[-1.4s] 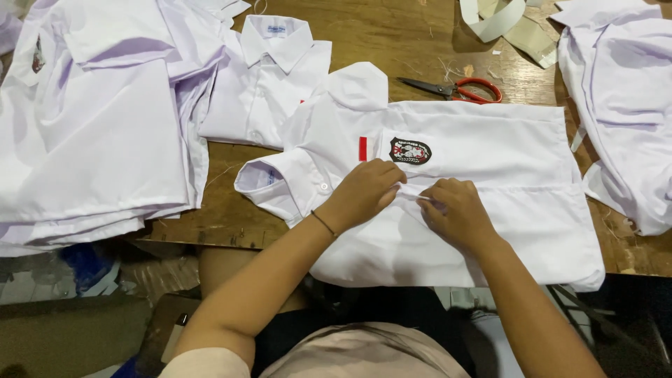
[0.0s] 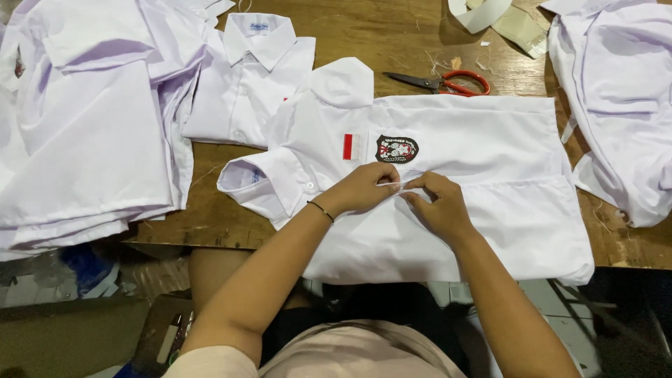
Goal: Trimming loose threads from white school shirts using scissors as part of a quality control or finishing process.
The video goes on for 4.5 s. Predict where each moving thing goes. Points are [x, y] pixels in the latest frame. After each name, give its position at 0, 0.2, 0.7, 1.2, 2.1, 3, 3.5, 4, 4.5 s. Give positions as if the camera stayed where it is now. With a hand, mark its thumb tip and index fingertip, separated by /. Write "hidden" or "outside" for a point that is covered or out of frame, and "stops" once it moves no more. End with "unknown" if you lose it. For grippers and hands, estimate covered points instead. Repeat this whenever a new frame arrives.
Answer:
left hand: [398, 189]/[398, 188] [398, 186]/[400, 186] [401, 189]/[400, 186] [400, 187]/[399, 183] [396, 190]/[398, 186] [396, 194]/[399, 187] [395, 191]/[404, 170] [392, 194]/[407, 171] [396, 195]/[399, 189]

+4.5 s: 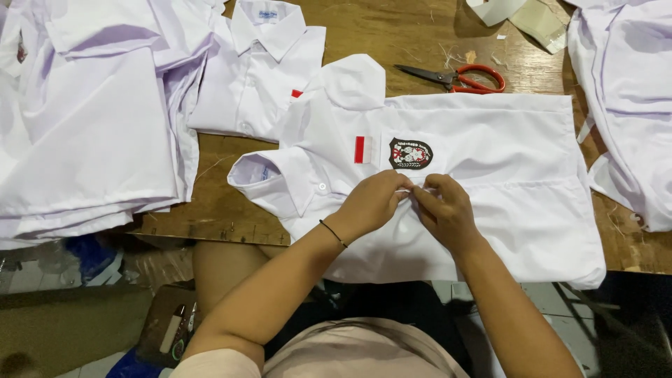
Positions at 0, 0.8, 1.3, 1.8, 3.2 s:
left hand: [407, 193]/[410, 187] [441, 202]/[447, 195] [470, 185]/[470, 182] [461, 200]/[466, 185] [485, 187]/[471, 196]
right hand: [416, 193]/[416, 192] [463, 226]/[468, 218] [475, 222]/[481, 216] [483, 217]/[485, 209] [485, 204]/[487, 200]

